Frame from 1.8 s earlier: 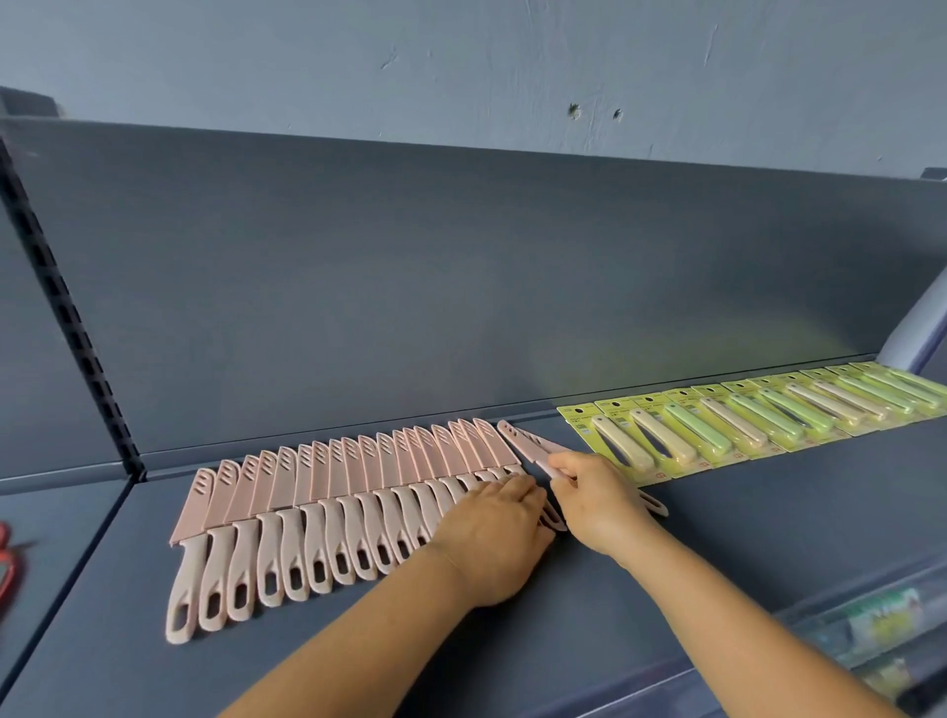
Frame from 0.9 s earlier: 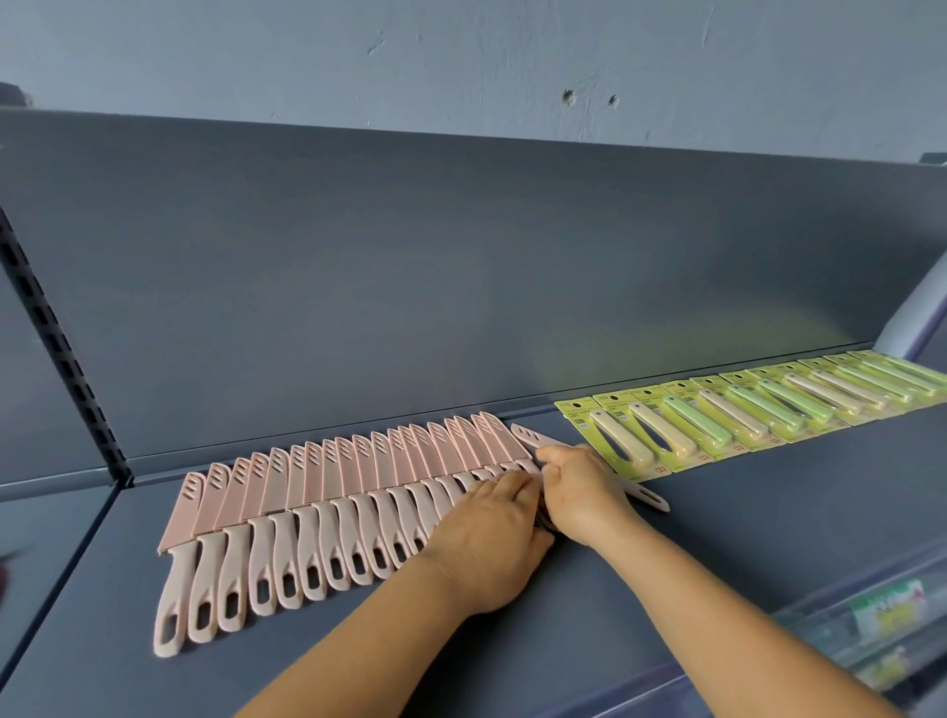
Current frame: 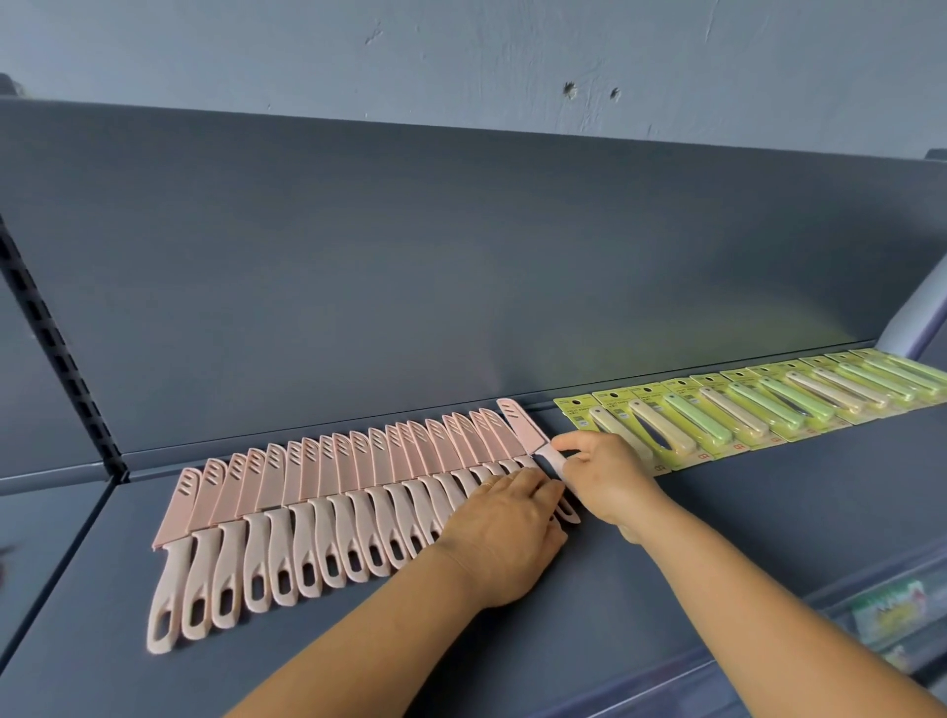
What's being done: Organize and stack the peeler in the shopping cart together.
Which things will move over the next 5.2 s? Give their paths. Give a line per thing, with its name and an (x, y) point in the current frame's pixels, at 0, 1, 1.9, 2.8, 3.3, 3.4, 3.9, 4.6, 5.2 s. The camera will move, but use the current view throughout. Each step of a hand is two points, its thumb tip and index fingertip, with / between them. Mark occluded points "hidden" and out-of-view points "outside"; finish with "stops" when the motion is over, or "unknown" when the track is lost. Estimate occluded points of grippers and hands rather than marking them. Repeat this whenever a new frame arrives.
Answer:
pink sheathed paring knife: (545, 452) (539, 462) (464, 513) hidden hidden hidden hidden hidden hidden
left hand: (565, 517)/(562, 472) (562, 520)/(554, 472) (0, 709)/(40, 608) outside outside outside outside outside outside
right hand: (577, 458)/(551, 440) (562, 462)/(542, 465) (92, 645)/(103, 548) outside outside outside outside outside outside

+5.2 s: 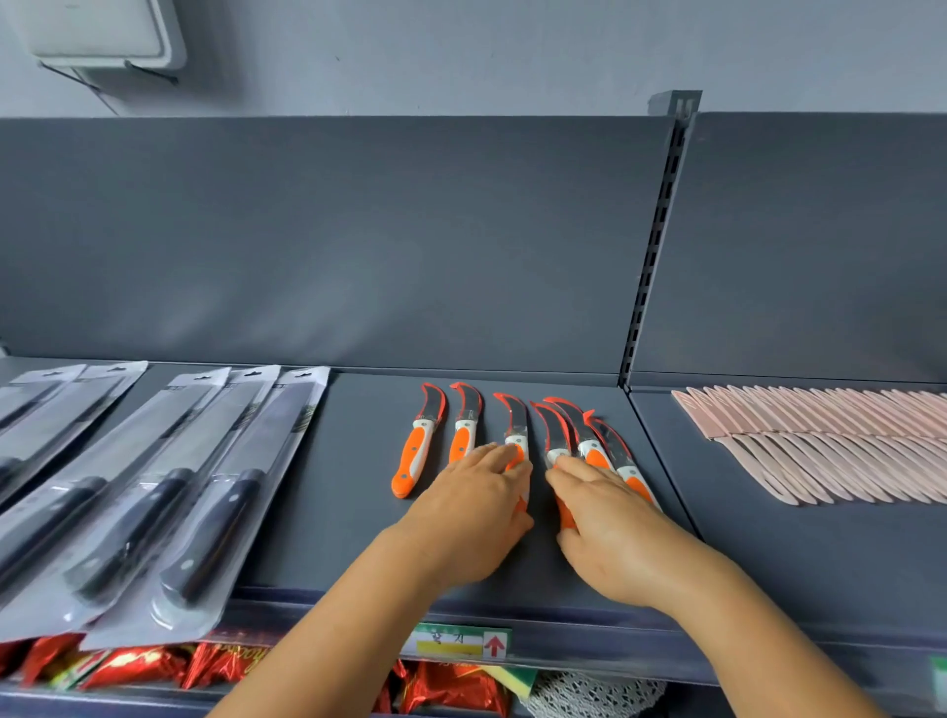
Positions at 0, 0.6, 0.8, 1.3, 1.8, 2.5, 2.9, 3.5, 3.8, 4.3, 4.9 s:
orange-handled curved knife: (516, 443) (502, 430) (501, 428) (502, 438) stops
orange-handled curved knife: (559, 456) (538, 430) stops
orange-handled curved knife: (627, 471) (627, 471) (627, 471) (628, 475) (620, 451) (621, 438) stops
packaged black-handled kitchen knife: (27, 394) (27, 394) (27, 394) (27, 394) (27, 394) (27, 394) (27, 394) (27, 394) (27, 394) outside outside
packaged black-handled kitchen knife: (56, 419) (56, 419) (56, 419) (56, 419) (56, 419) (56, 419) (56, 419) (56, 419) (56, 419) (0, 470) outside
left hand: (532, 496)/(535, 443) (517, 480)/(520, 439) (528, 482)/(529, 425) (635, 519)/(626, 450) (614, 497)/(609, 430) (617, 483)/(599, 416) (461, 498)/(443, 473) outside outside outside outside
right hand: (565, 510)/(537, 466) (530, 487)/(525, 462) (542, 478)/(529, 437) (643, 526)/(608, 466) (616, 509)/(606, 451) (607, 486)/(607, 420) (476, 479)/(459, 432) outside outside outside outside

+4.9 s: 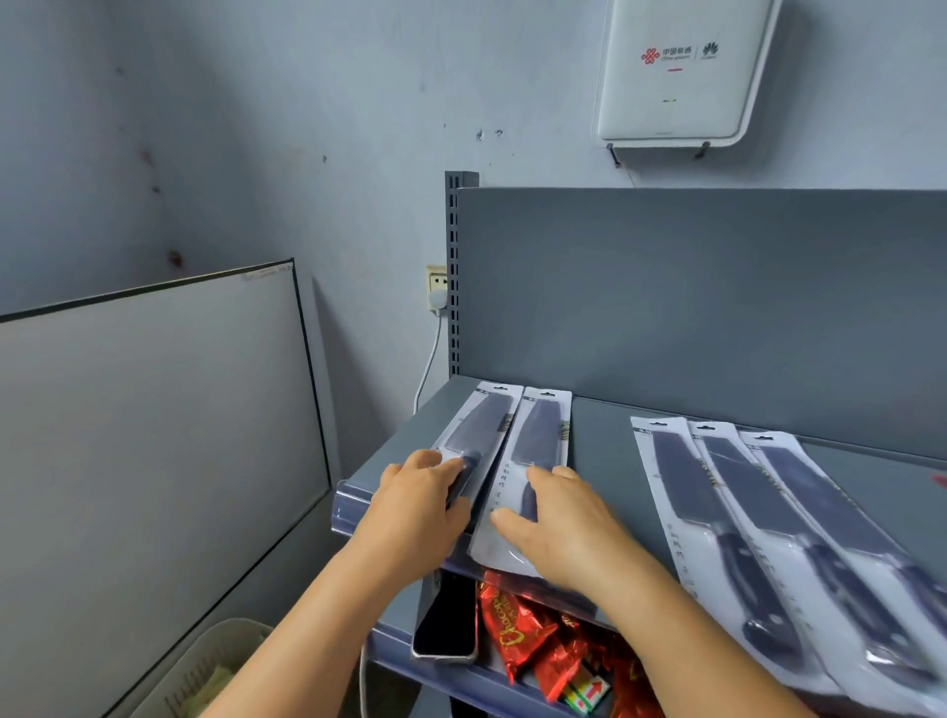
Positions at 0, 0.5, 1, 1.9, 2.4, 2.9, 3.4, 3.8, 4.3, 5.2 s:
packaged black-handled kitchen knife: (471, 444) (442, 437) (441, 433) (431, 450) stops
packaged black-handled kitchen knife: (530, 466) (496, 458) stops
packaged black-handled kitchen knife: (713, 533) (713, 533) (713, 533) (713, 533) (705, 523) (622, 500) (587, 476) (575, 474) (578, 474) (586, 484)
packaged black-handled kitchen knife: (799, 540) (799, 540) (799, 540) (799, 540) (779, 534) (715, 523) (677, 503) (655, 497) (657, 498) (668, 504)
packaged black-handled kitchen knife: (873, 540) (873, 540) (873, 540) (873, 540) (873, 540) (873, 540) (873, 540) (873, 540) (873, 540) (865, 564)
left hand: (461, 488)/(468, 455) (429, 474)/(436, 457) (431, 469)/(440, 451) (699, 555)/(687, 459) (867, 695)/(805, 561) (705, 627)/(671, 525) (644, 578)/(623, 500) (617, 564)/(607, 489) (632, 586)/(618, 491) outside/(945, 688)
right hand: (496, 501)/(521, 490) (459, 485)/(490, 490) (453, 488)/(488, 490) (706, 532)/(708, 471) (815, 599)/(819, 535) (714, 575)/(732, 513) (661, 536)/(686, 490) (642, 534)/(662, 511) (649, 531)/(666, 501) (927, 616)/(934, 609)

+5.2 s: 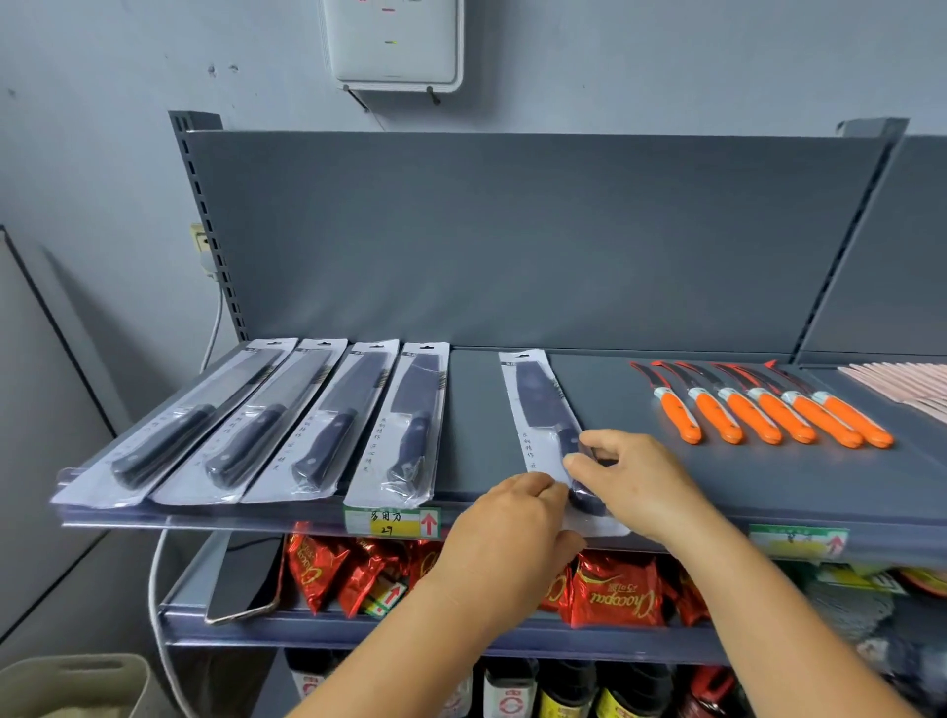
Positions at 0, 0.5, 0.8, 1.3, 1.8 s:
packaged black-handled kitchen knife: (556, 434) (492, 427) stops
left hand: (580, 516)/(566, 502) (500, 496)/(494, 474) (484, 490)/(483, 463) (486, 494)/(486, 464) (488, 492)/(476, 465)
right hand: (569, 457)/(585, 453) (488, 445)/(514, 412) (477, 441)/(501, 414) (482, 440)/(501, 427) (486, 440)/(506, 413)

